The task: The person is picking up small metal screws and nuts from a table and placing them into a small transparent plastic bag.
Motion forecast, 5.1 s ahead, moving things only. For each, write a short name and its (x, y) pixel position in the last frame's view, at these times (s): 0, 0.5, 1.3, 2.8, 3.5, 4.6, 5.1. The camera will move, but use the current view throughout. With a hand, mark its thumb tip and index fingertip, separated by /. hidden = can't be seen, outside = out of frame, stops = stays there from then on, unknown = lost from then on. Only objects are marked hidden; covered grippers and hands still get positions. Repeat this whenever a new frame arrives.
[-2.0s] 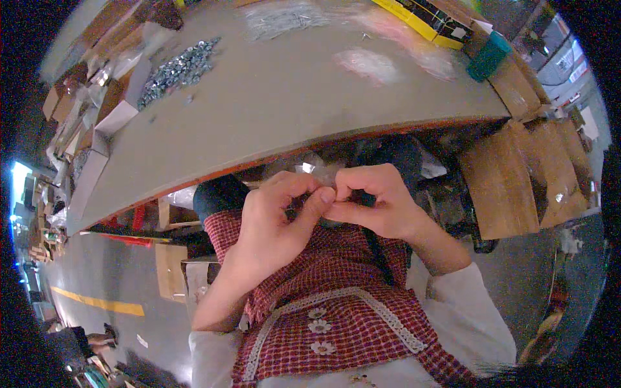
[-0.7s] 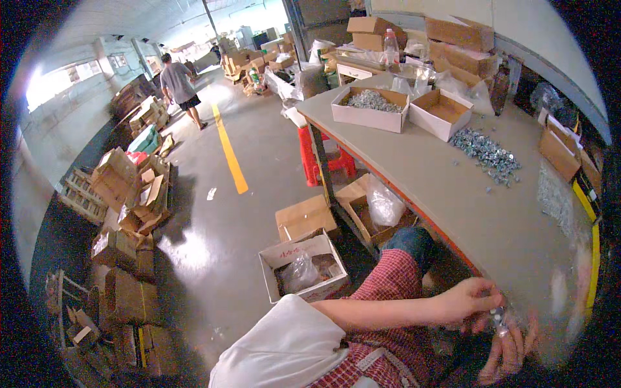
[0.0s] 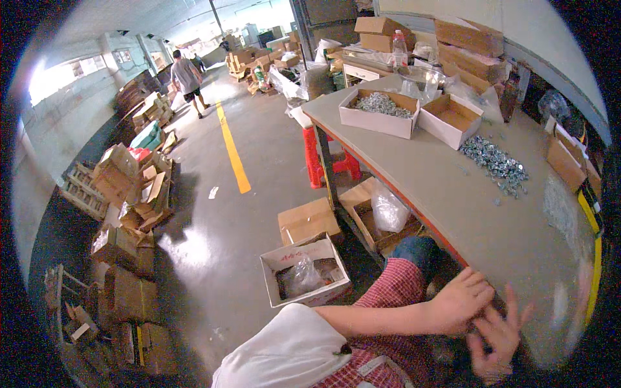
handful of metal nuts: hidden hidden hidden (527, 255) (527, 269) hidden hidden
left hand: (470, 316)/(483, 294) (441, 336)/(445, 322) (466, 349)/(463, 340) (465, 347)/(462, 333) stops
right hand: (478, 328)/(487, 310) (521, 207)/(532, 192) (509, 190)/(516, 174) (537, 255)/(533, 229) (529, 278)/(522, 262) (561, 269)/(564, 268) (543, 236)/(547, 234)

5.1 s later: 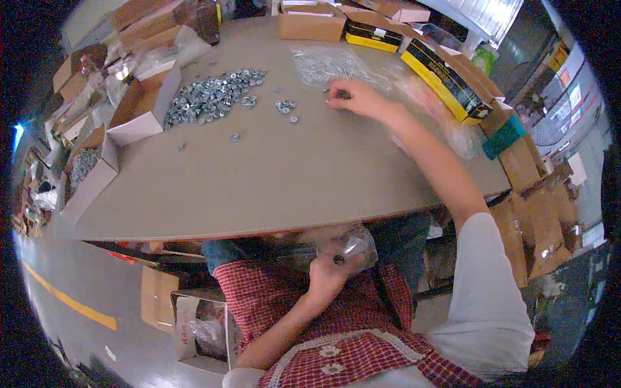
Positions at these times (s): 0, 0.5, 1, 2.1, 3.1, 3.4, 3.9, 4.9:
left hand: (359, 257)/(343, 248) (361, 257)/(344, 250) (362, 256)/(346, 253) (349, 237)/(336, 228) (349, 294)/(333, 271) (340, 284)/(331, 267) (330, 288)/(328, 283) (342, 218)/(342, 213)
right hand: (331, 104)/(334, 98) (344, 102)/(339, 96) (344, 98)/(328, 90) (366, 239)/(354, 227) (338, 311)/(319, 293) (341, 285)/(343, 277) (349, 280)/(346, 270) (462, 193)/(466, 179)

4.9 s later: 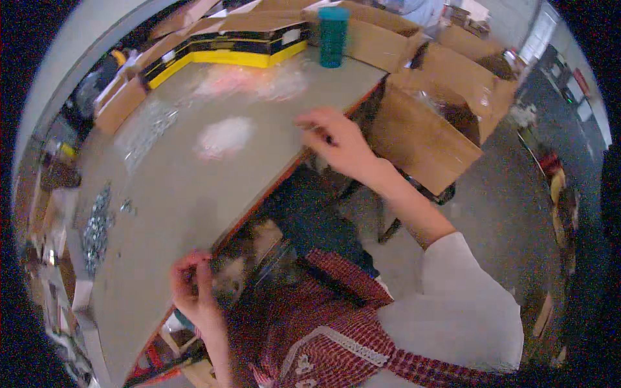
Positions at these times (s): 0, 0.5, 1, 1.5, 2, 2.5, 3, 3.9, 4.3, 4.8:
small clear zip bag: hidden hidden (228, 134) (218, 133) (211, 231) (220, 287) (205, 285) (216, 279) (222, 276) (222, 266)
left hand: (200, 265)/(197, 261) (206, 269)/(204, 266) (208, 271)/(202, 264) (210, 277)/(208, 272) (195, 262)/(180, 250) (201, 284)/(200, 282) (178, 314)/(172, 315) (222, 295)/(219, 288) (227, 293)/(221, 284) (231, 289)/(225, 282)
right hand: (308, 136)/(303, 119) (244, 133)/(245, 130) (240, 117)/(243, 113) (228, 120)/(233, 122) (217, 219)/(214, 221) (221, 278)/(218, 273) (225, 295)/(231, 286) (239, 298)/(242, 284) (246, 296)/(244, 283) (249, 293)/(240, 281)

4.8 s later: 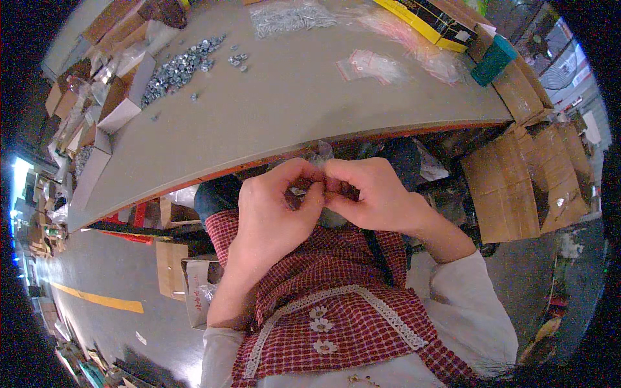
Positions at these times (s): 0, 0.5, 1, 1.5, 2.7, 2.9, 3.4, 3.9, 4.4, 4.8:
small clear zip bag: (322, 160) (324, 160) (324, 160) (312, 169) (277, 162) (267, 155) hidden hidden hidden hidden
handful of metal nuts: (238, 61) (238, 61) (238, 61) (238, 61) (238, 61) (238, 61) (238, 61) (254, 64) (275, 99) (321, 170)
left hand: (315, 186)/(314, 176) (315, 185)/(313, 176) (313, 183)/(310, 176) (307, 184)/(303, 179) (245, 148)/(264, 147) (238, 144)/(253, 147) (226, 175)/(205, 158) (304, 223)/(273, 200) (340, 205)/(319, 186) (337, 193)/(315, 178)
right hand: (326, 201)/(327, 184) (326, 200)/(328, 185) (326, 202)/(325, 185) (328, 189)/(326, 174) (297, 184)/(292, 171) (294, 176)/(277, 166) (247, 192)/(228, 174) (260, 59)/(242, 54) (286, 94)/(254, 96) (288, 84)/(284, 72)

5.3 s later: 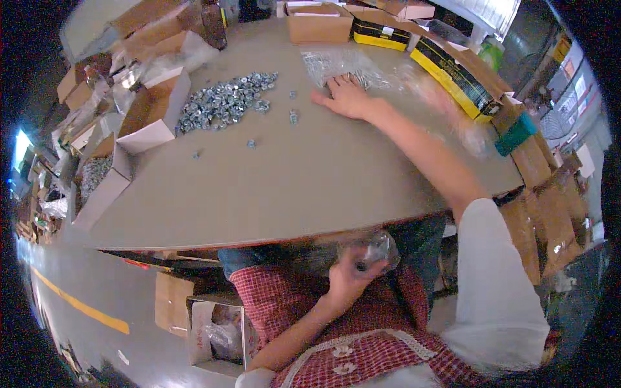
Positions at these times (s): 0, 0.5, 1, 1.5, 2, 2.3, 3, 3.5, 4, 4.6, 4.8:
small clear zip bag: hidden hidden hidden hidden hidden hidden (348, 283) (391, 275) (512, 210) hidden hidden
few small metal screws: (347, 81) (351, 95) (355, 111) (363, 131) hidden hidden hidden hidden hidden hidden hidden
left hand: (383, 263)/(362, 250) (384, 261)/(364, 249) (380, 259)/(362, 249) (382, 262)/(363, 252) (369, 245)/(354, 235) (369, 256)/(355, 245) (340, 285)/(335, 271) (377, 271)/(375, 267) (413, 188)/(413, 157) (379, 225)/(395, 204) (376, 234)/(377, 207)
right hand: (313, 98)/(330, 79) (354, 119)/(356, 95) (374, 115)/(357, 103) (378, 140)/(349, 123) (428, 244)/(397, 234) (407, 253)/(385, 250) (365, 282)/(365, 274) (400, 273)/(402, 262) (515, 221)/(513, 219) (397, 221)/(398, 198) (400, 225)/(401, 216)

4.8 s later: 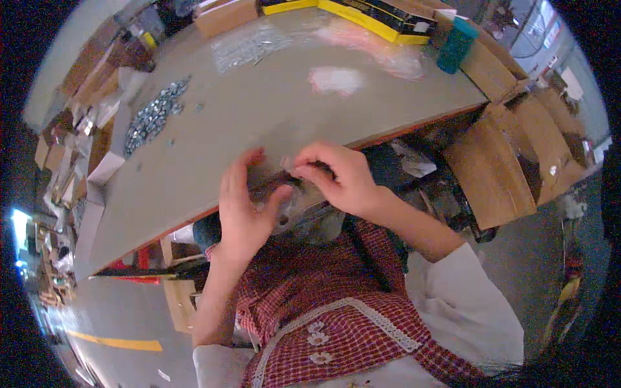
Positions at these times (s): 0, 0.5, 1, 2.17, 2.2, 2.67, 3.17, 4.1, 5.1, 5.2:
small clear zip bag: (287, 167) (277, 203) (271, 219) (286, 201) (286, 201) (286, 198) (289, 196) (293, 217) (263, 211) (254, 201)
left hand: (279, 189)/(266, 163) (265, 206)/(261, 198) (262, 214)/(256, 198) (284, 221)/(284, 217) (285, 221)/(285, 217) (289, 222)/(289, 214) (290, 224)/(288, 214) (289, 224)/(292, 231) (234, 198)/(256, 199) (225, 195)/(246, 198)
right hand: (304, 174)/(300, 165) (289, 195)/(287, 179) (284, 224)/(286, 215) (291, 243)/(304, 225) (291, 243)/(304, 225) (295, 236)/(301, 218) (300, 232)/(301, 214) (295, 226)/(304, 232) (290, 217)/(280, 210) (287, 216)/(274, 208)

